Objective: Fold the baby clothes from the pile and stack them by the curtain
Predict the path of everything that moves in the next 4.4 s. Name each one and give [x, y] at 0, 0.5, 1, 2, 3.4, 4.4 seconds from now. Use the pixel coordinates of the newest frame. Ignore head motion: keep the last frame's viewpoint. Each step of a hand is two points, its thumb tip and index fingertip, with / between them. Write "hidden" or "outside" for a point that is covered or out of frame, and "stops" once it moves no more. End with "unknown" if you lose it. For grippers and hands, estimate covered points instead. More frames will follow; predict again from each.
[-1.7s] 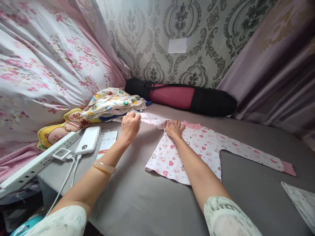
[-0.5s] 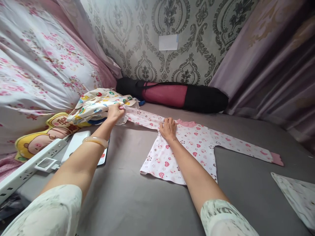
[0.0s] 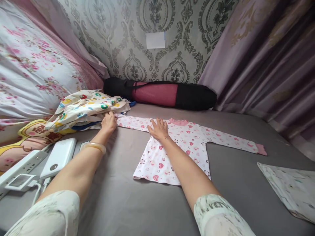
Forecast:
pink and white patterned long-sleeve baby shirt: [175, 148] [172, 151] [172, 149] [178, 155] [176, 149] [179, 156]
left hand: [117, 118]/[113, 114] [160, 128]/[163, 124] [164, 129]/[163, 123] [147, 168]/[139, 170] [165, 151]/[165, 142] [156, 165]/[159, 159]
right hand: [148, 126]/[152, 120] [168, 128]/[171, 121] [183, 130]/[185, 123] [204, 187]/[219, 200] [186, 151]/[188, 142] [191, 186]/[183, 181]

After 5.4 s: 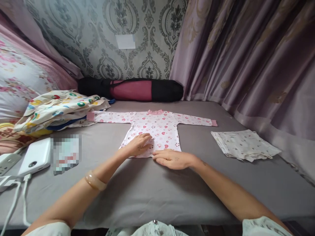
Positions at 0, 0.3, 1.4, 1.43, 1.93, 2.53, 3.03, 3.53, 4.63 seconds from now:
left hand: [151, 145]/[154, 141] [154, 125]/[157, 122] [155, 119]/[153, 114] [155, 119]/[153, 114] [156, 118]/[157, 114] [176, 118]/[177, 117] [181, 122]/[178, 114] [178, 121]/[176, 111] [141, 109]/[144, 110]
right hand: [157, 160]/[152, 160] [163, 122]/[160, 120] [203, 118]/[207, 117] [204, 119]/[209, 118] [205, 122]/[213, 120] [206, 113]/[208, 111] [199, 100]/[200, 100] [182, 101]/[183, 100] [146, 112]/[150, 109]

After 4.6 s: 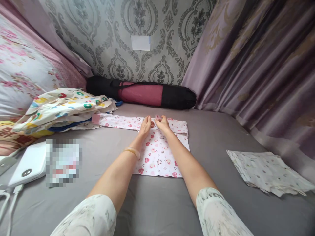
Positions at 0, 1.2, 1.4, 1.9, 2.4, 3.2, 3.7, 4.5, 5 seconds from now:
left hand: [150, 117]/[152, 117] [150, 123]/[152, 121] [150, 123]/[152, 122] [154, 125]/[155, 122] [153, 124]/[155, 123] [147, 126]/[149, 117] [143, 117]/[146, 117] [106, 123]/[102, 119] [103, 121]/[91, 121]
right hand: [155, 119]/[159, 116] [174, 126]/[179, 122] [174, 126]/[179, 122] [177, 126]/[182, 122] [170, 125]/[172, 120] unknown

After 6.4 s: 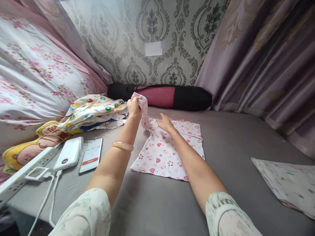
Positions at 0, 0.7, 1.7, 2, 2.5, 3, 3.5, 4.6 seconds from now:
right hand: [157, 120]/[160, 114] [185, 121]/[178, 122] [192, 126]/[193, 121] [195, 128]/[195, 121] [173, 129]/[172, 123] [177, 128]/[177, 122] [179, 128]/[180, 123] [188, 127]/[193, 124]

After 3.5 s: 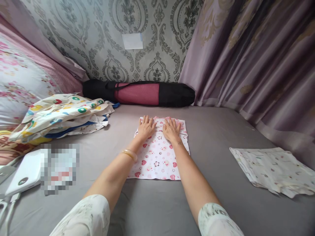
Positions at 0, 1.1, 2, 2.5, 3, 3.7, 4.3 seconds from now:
pink and white patterned long-sleeve baby shirt: [159, 147] [159, 146] [159, 147] [158, 150] [158, 149] [159, 141] [159, 131]
left hand: [155, 124]/[153, 119] [149, 124]/[144, 119] [149, 171]/[154, 156] [122, 177]/[130, 175] [124, 173]/[130, 172] [129, 144]/[128, 144] [135, 120]/[137, 120]
right hand: [165, 125]/[166, 120] [174, 124]/[178, 120] [169, 167]/[165, 155] [193, 183]/[185, 180] [192, 177]/[182, 172] [192, 153]/[189, 151] [185, 125]/[184, 123]

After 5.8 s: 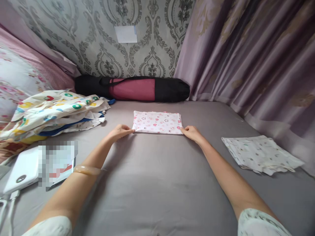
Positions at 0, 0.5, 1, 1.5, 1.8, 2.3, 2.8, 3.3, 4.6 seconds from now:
left hand: [137, 132]/[130, 134] [134, 126]/[131, 128] [153, 120]/[153, 114] [153, 120]/[151, 115] [152, 119]/[148, 114] [148, 119]/[143, 114] [145, 120]/[141, 115] [146, 116]/[143, 112] [152, 120]/[149, 115]
right hand: [180, 129]/[184, 133] [181, 127]/[184, 132] [155, 121]/[154, 114] [157, 121]/[156, 116] [162, 120]/[163, 115] [170, 120]/[172, 115] [172, 119]/[175, 115] [171, 117]/[174, 112] [165, 119]/[167, 115]

